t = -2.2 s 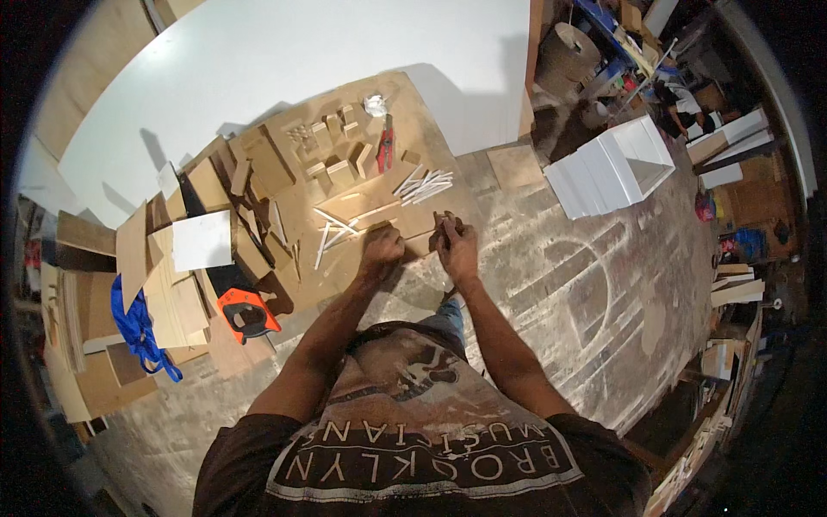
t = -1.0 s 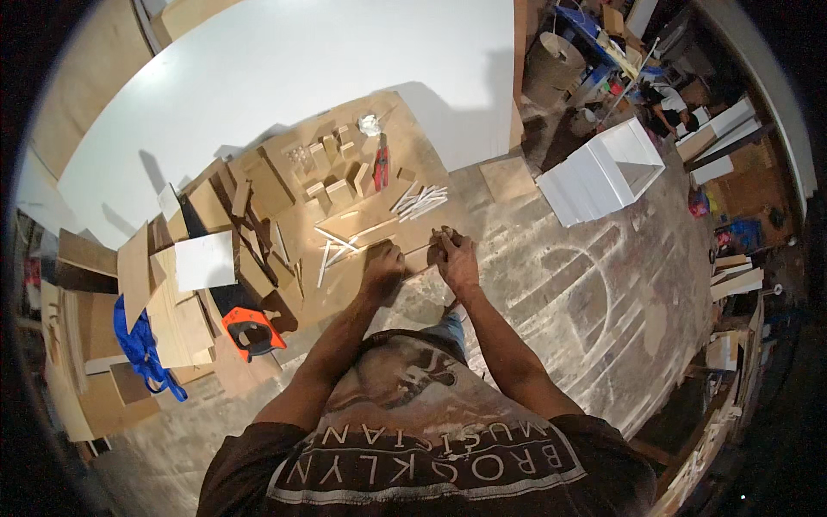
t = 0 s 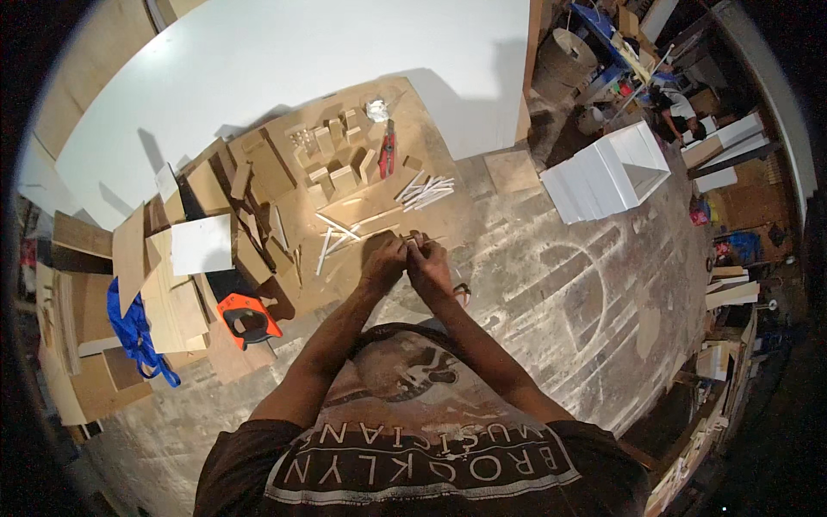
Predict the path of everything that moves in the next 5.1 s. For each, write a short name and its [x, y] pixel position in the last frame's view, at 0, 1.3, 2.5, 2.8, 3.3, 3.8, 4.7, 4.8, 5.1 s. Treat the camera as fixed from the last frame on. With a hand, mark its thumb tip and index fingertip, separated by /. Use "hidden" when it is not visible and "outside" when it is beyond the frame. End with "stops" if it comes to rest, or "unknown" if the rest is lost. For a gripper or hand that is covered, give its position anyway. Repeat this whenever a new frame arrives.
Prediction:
small sanding block: [416, 243] [452, 237] [469, 233] [507, 266] [503, 311] [466, 255] [431, 236] [432, 236] [439, 235]
left hand: [401, 251]/[401, 249] [404, 256]/[405, 251] [401, 253]/[399, 252] [419, 228]/[419, 226] [418, 231]/[424, 231] [412, 246]/[410, 245] [411, 256]/[412, 252] stops
right hand: [413, 263]/[410, 238] [447, 249]/[446, 228] [461, 246]/[463, 227] [501, 272]/[510, 256] [497, 316]/[504, 304] [462, 265]/[469, 247] [436, 254]/[432, 233] stops

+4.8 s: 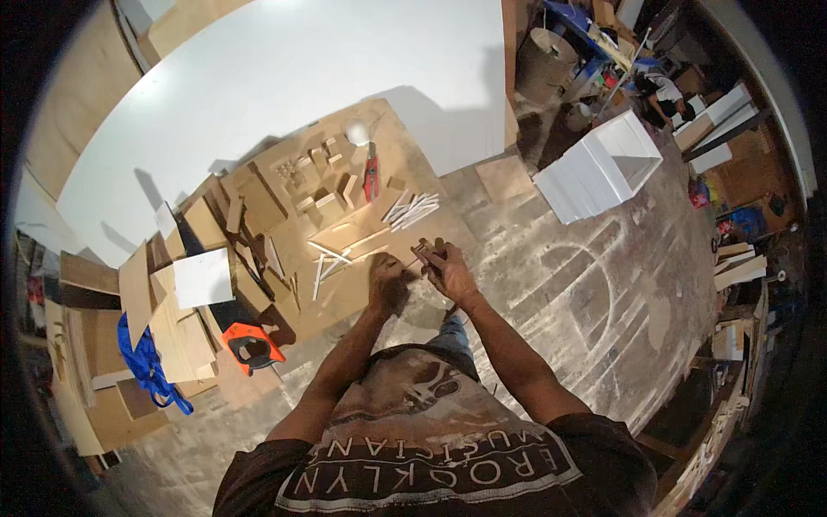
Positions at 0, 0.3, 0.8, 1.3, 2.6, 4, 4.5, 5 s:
small sanding block: [425, 252] [432, 251] [431, 250] [441, 243] [419, 261] [415, 261] [440, 248] [422, 260]
right hand: [431, 269]/[425, 248] [432, 266]/[427, 245] [433, 265]/[428, 244] [454, 255]/[445, 239] [433, 267]/[416, 260] [434, 270]/[421, 253] [444, 264]/[442, 245] [431, 273]/[419, 248]

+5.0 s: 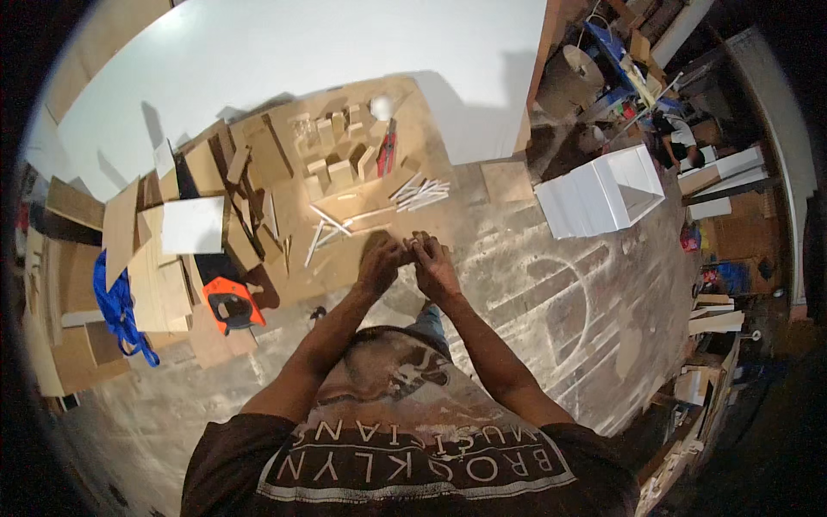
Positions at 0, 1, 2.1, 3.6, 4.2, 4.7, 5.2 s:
small sanding block: [417, 246] [421, 241] [420, 248] [443, 236] [453, 240] [430, 239] [428, 238]
right hand: [424, 260]/[417, 233] [424, 255]/[423, 234] [425, 260]/[423, 237] [453, 250]/[435, 236] [471, 251]/[454, 235] [447, 252]/[428, 240] [433, 250]/[419, 240]

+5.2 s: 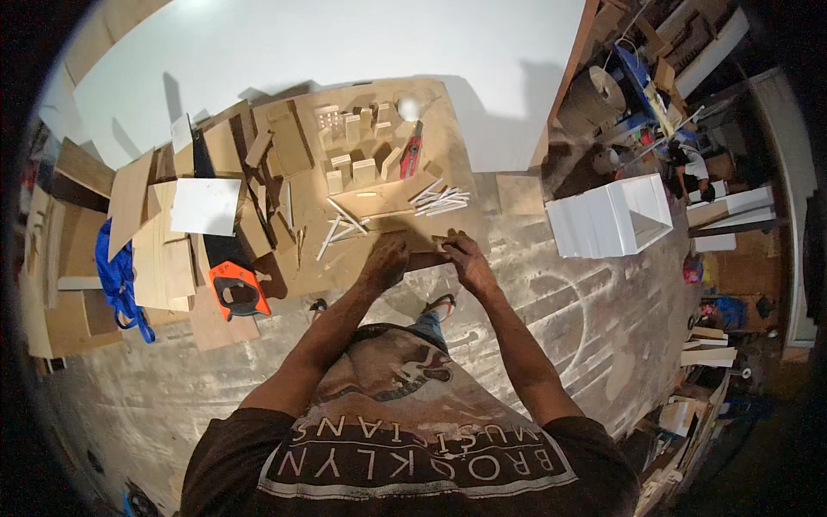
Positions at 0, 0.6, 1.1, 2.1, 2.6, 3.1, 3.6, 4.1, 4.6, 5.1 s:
small sanding block: [445, 246] [454, 246] [441, 243] [476, 252] [432, 248] [454, 253] [464, 254] [443, 258] [498, 305] [497, 338]
thin wooden stick: [424, 253] [427, 252] [422, 252] [426, 253] [419, 252] [427, 254] [432, 255] [428, 256] [432, 245] [412, 214]
left hand: [401, 261]/[404, 255] [403, 260]/[405, 253] [399, 261]/[400, 257] [401, 260]/[402, 259] [404, 259]/[405, 257] [403, 261]/[401, 257] [405, 265]/[405, 261] [411, 258]/[408, 254] [409, 253]/[410, 246] [403, 229]/[406, 223]
right hand: [448, 258]/[435, 247] [456, 260]/[445, 251] [451, 253]/[442, 241] [469, 263]/[470, 246] [438, 259]/[437, 243] [448, 263]/[448, 243] [457, 266]/[459, 249] [447, 265]/[445, 248] [492, 304]/[499, 291] [486, 336]/[494, 326]

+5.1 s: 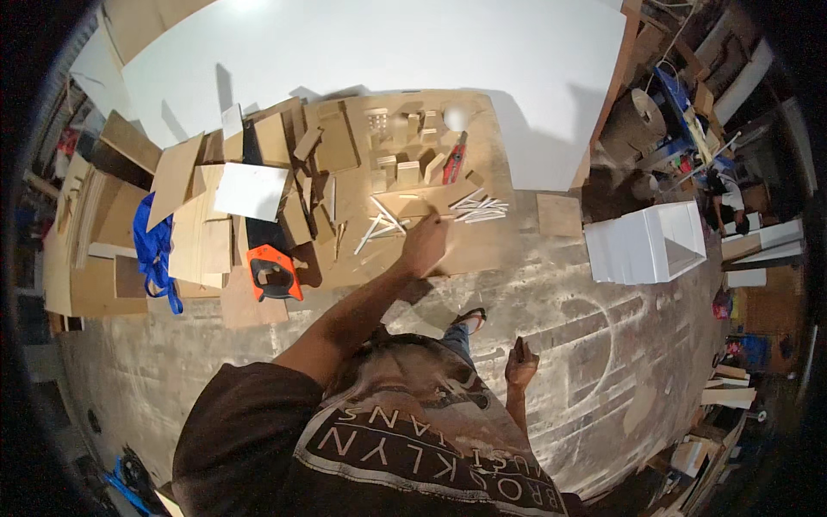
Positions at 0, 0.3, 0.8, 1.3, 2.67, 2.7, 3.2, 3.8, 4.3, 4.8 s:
small sanding block: [521, 350] [512, 342] [502, 341] [509, 345] [480, 249] [478, 250] [451, 254] [502, 249] [451, 254] [469, 248]
thin wooden stick: [447, 217] [424, 209] stops
thin wooden stick: [388, 215] [388, 215] [382, 216] [375, 199] [453, 254] [454, 254] [457, 253] [455, 253] stops
left hand: [438, 234]/[441, 227] [372, 248]/[371, 235] [367, 209]/[369, 204] [357, 216]/[361, 205] [429, 265]/[431, 256] [429, 266]/[431, 257] [432, 268]/[436, 259] [429, 263]/[431, 257] stops
right hand: [510, 347]/[519, 338] [503, 343]/[511, 332] [494, 342]/[502, 332] [499, 343]/[508, 334] [472, 262]/[478, 244] [467, 264]/[471, 245] [458, 269]/[456, 248] [491, 262]/[496, 243] [454, 269]/[449, 244] [463, 261]/[463, 242]

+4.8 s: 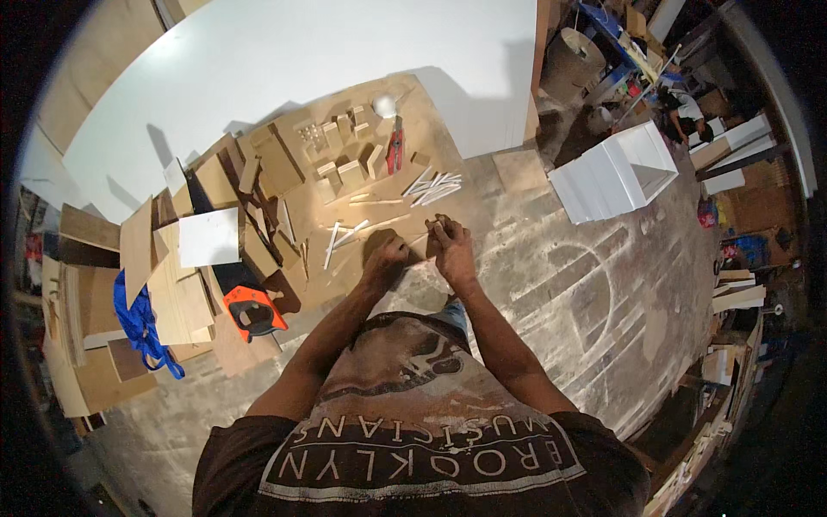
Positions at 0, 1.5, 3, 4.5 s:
small sanding block: [438, 229] [416, 240] [436, 230] [471, 230]
right hand: [436, 244]/[430, 225] [423, 245]/[424, 228] [439, 243]/[430, 223] [462, 243]/[460, 223]

